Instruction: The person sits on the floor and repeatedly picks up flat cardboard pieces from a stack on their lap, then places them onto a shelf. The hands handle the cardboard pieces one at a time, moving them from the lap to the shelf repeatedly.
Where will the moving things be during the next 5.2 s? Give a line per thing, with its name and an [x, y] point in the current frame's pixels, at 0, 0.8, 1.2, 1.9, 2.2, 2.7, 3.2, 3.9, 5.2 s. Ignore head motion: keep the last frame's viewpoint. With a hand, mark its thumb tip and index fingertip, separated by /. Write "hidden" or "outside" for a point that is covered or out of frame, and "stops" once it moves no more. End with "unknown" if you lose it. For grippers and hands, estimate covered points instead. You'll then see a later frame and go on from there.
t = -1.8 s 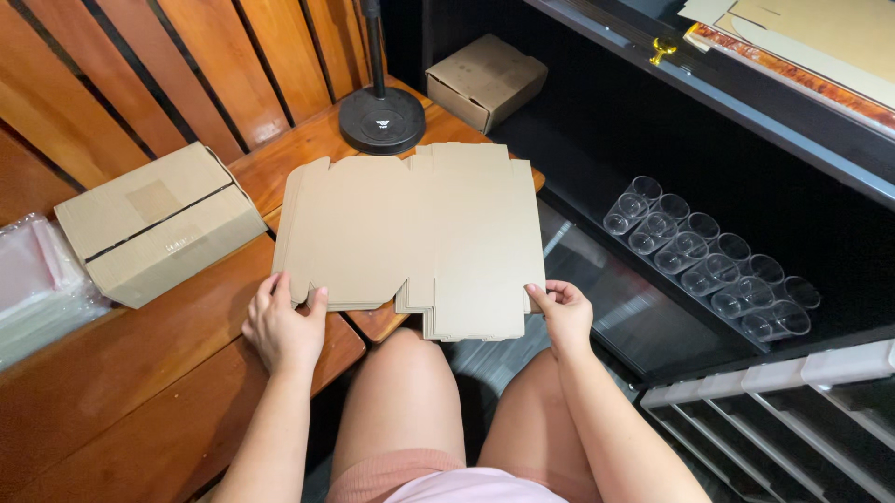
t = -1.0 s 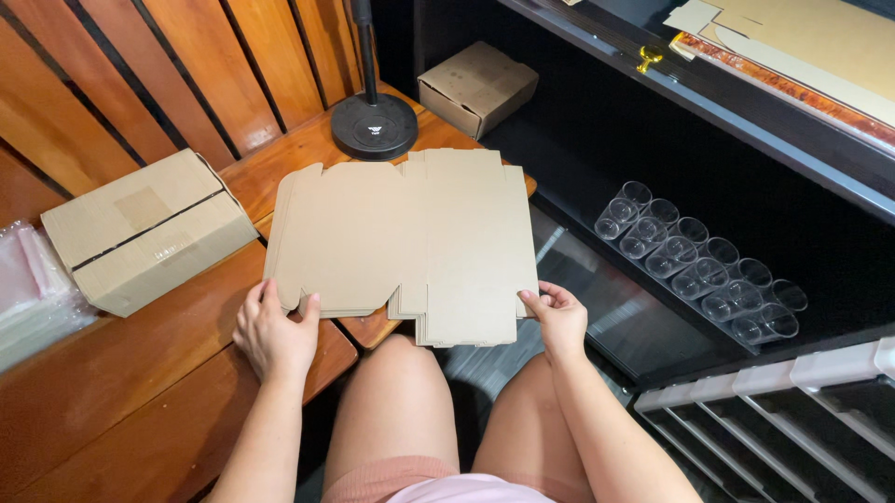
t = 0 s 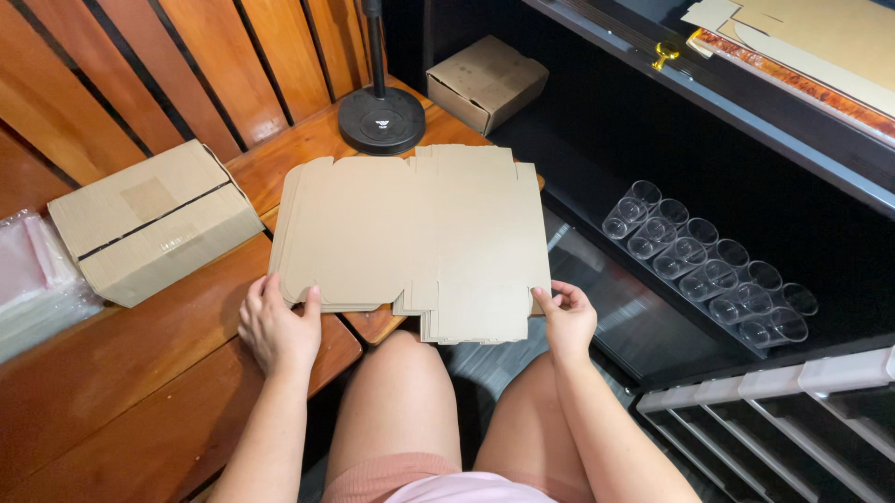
flat brown cardboard box blank: [420, 236] [421, 236] [422, 236] [422, 237] [423, 237] [423, 239] [429, 232] [473, 222] [505, 234]
left hand: [314, 292]/[276, 278] [315, 294]/[284, 284] [315, 294]/[284, 284] [306, 299]/[276, 284] [306, 304]/[288, 288] [302, 302]/[274, 277] [254, 246]/[288, 244] [419, 219]/[455, 218] [473, 242]/[460, 233]

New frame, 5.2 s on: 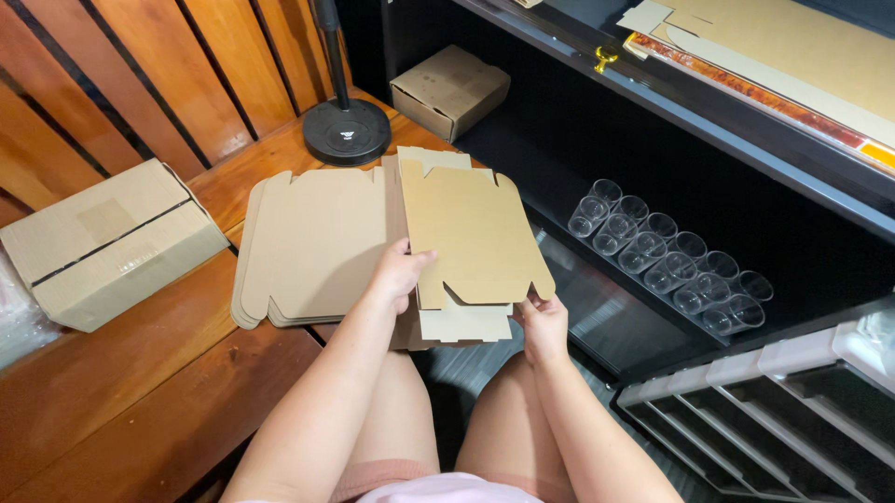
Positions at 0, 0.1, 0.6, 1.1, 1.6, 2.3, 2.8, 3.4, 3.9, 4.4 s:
flat brown cardboard box blank: [468, 240] [468, 240] [444, 215] [430, 203] [452, 219] [605, 136] [821, 24] [872, 12] [844, 45] [833, 46]
left hand: [437, 250]/[425, 242] [438, 258]/[430, 246] [440, 254]/[419, 233] [438, 244]/[419, 225] [368, 248]/[356, 222] [432, 199]/[427, 201] [610, 41]/[603, 49] [682, 2]/[659, 2] [678, 17]/[652, 13] [677, 30]/[652, 36]
right hand: [511, 288]/[521, 280] [514, 288]/[524, 282] [525, 283]/[525, 275] [485, 300]/[509, 282] [544, 300]/[572, 269] [764, 270]/[824, 215] outside outside outside outside

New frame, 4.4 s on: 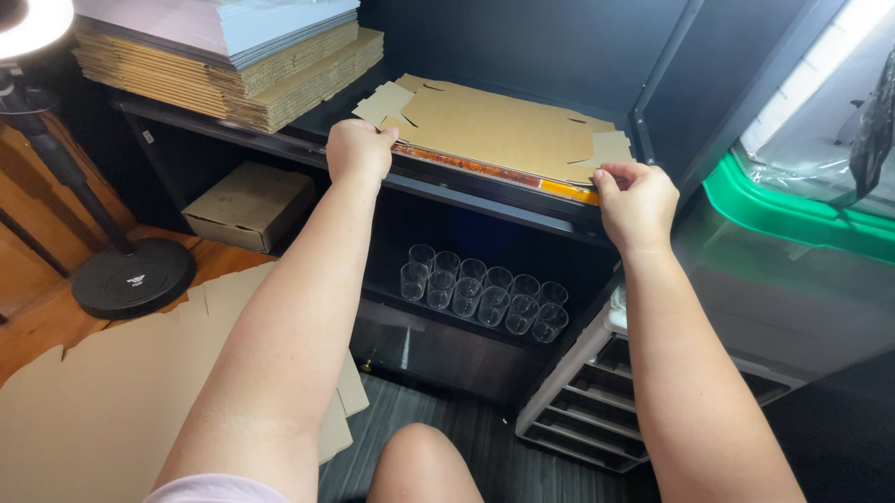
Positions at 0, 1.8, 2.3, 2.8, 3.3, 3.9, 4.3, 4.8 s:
flat brown cardboard box blank: [492, 127] [418, 137] stops
flat brown cardboard box blank: [161, 377] [161, 377] [161, 377] [161, 377] [138, 417] [155, 409] stops
left hand: [392, 133]/[379, 138] outside outside outside outside outside outside outside

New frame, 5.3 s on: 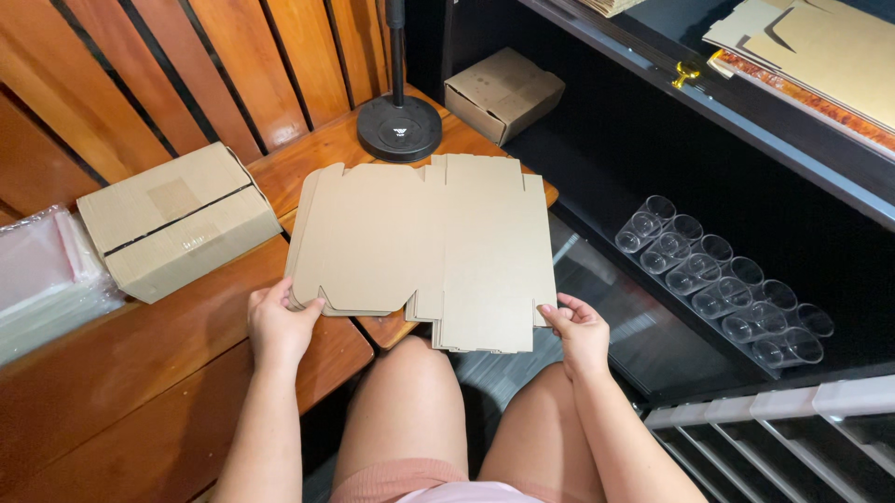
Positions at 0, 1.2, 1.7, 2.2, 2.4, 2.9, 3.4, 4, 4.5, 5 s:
flat brown cardboard box blank: [432, 246] [436, 245] [450, 246] [465, 246] [466, 247] [473, 244] [458, 236] [423, 245] [423, 243] [430, 247]
left hand: [321, 304]/[287, 283] [311, 281]/[292, 270] [330, 284]/[311, 260] [343, 282]/[329, 263] [349, 284]/[332, 261] [349, 287]/[332, 263] [348, 285]/[333, 263] [344, 282]/[333, 263] [344, 281]/[331, 263] [352, 267]/[340, 257]
right hand: [542, 306]/[558, 295] [550, 304]/[564, 296] [565, 303]/[580, 291] [579, 305]/[595, 291] [581, 305]/[596, 290] [589, 301]/[604, 287] [535, 282]/[533, 247] [472, 285]/[489, 261] [473, 290]/[477, 273] [485, 296]/[491, 273]

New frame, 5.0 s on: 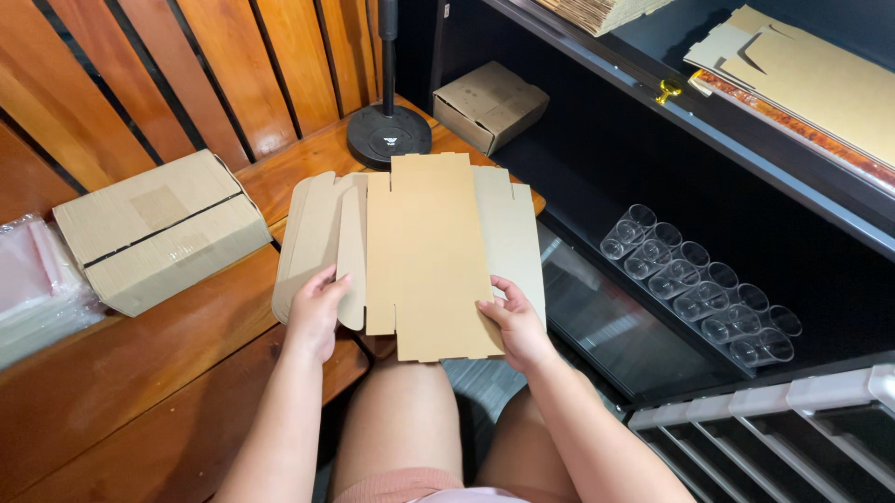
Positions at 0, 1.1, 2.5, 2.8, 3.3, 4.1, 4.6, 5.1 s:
flat brown cardboard box blank: [425, 256] [466, 216] [502, 223] [526, 204] [777, 90] outside outside [881, 96]
left hand: [347, 276]/[333, 266] [419, 229]/[403, 230] [407, 264]/[389, 226] [423, 265]/[414, 223] [631, 146]/[647, 86] [779, 54]/[773, 21] [797, 65]/[800, 30] [776, 76]/[773, 47]
right hand: [481, 304]/[486, 280] [600, 294]/[564, 284] [578, 303]/[611, 260] [631, 312]/[660, 260] [894, 257]/outside outside outside outside

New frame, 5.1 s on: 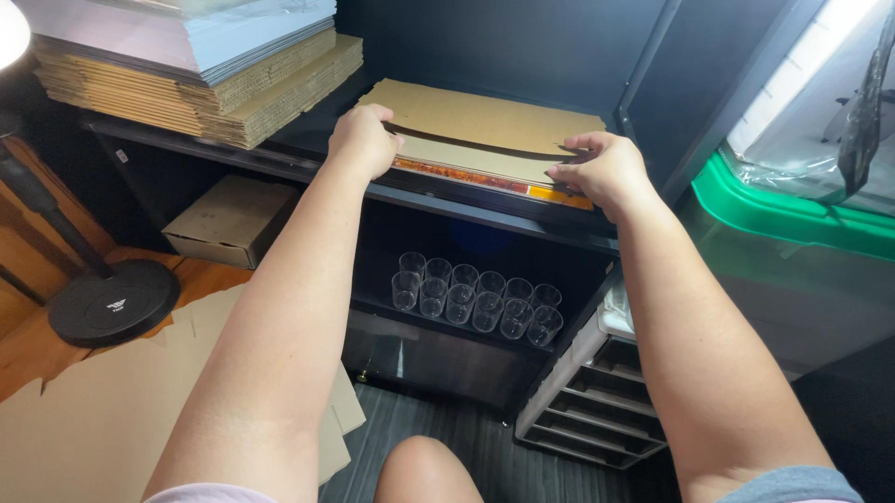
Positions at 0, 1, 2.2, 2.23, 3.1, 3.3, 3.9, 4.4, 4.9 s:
flat brown cardboard box blank: [482, 129] [484, 133] [330, 162] stops
flat brown cardboard box blank: [154, 405] [154, 405] [154, 405] [154, 405] [154, 405] [145, 449] [146, 447] [140, 450] [148, 443]
left hand: [396, 142]/[387, 120] [397, 148]/[390, 143] outside outside outside outside outside outside outside
right hand: [547, 174]/[566, 144] [569, 181]/[582, 149] [370, 381]/[368, 373] [367, 384]/[365, 376] [341, 399]/[351, 386] [332, 408]/[349, 391] stops

